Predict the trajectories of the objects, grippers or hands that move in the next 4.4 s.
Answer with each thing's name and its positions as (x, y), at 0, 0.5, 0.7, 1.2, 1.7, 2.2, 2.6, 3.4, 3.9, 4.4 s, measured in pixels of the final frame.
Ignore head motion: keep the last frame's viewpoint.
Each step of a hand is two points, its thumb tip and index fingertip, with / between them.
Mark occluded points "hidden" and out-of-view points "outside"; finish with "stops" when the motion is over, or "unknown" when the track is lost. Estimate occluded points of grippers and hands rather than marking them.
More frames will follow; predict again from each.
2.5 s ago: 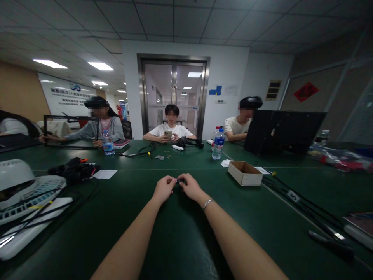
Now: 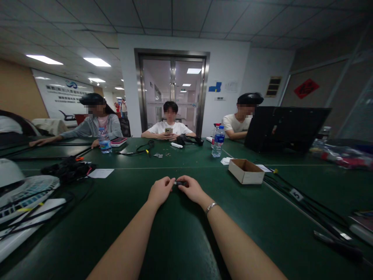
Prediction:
left hand: (174, 178)/(173, 187) (174, 176)/(173, 188) (173, 176)/(173, 188) (174, 178)/(173, 187) (174, 182)/(175, 180) (174, 181)/(175, 180) (173, 183)/(175, 178) (173, 180)/(174, 182) (174, 183)/(175, 180) (176, 182)/(175, 178)

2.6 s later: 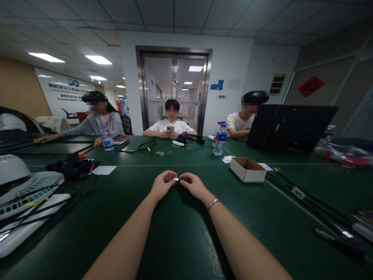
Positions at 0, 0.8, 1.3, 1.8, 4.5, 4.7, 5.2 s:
black USB stick: (181, 179) (181, 181) (182, 179) (180, 178) (177, 198) (179, 200) (179, 201)
right hand: (180, 182)/(178, 179) (180, 182)/(178, 179) (180, 182)/(178, 179) (180, 180)/(178, 177) (175, 200)/(175, 201) (177, 202)/(176, 203) (177, 203)/(176, 203)

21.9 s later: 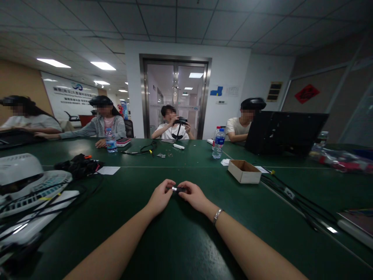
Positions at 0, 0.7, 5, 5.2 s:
black USB stick: (180, 190) (180, 193) (172, 195) (172, 195)
left hand: (171, 189)/(175, 184) (175, 191)/(177, 185) (173, 201)/(173, 186) (170, 201)/(171, 185)

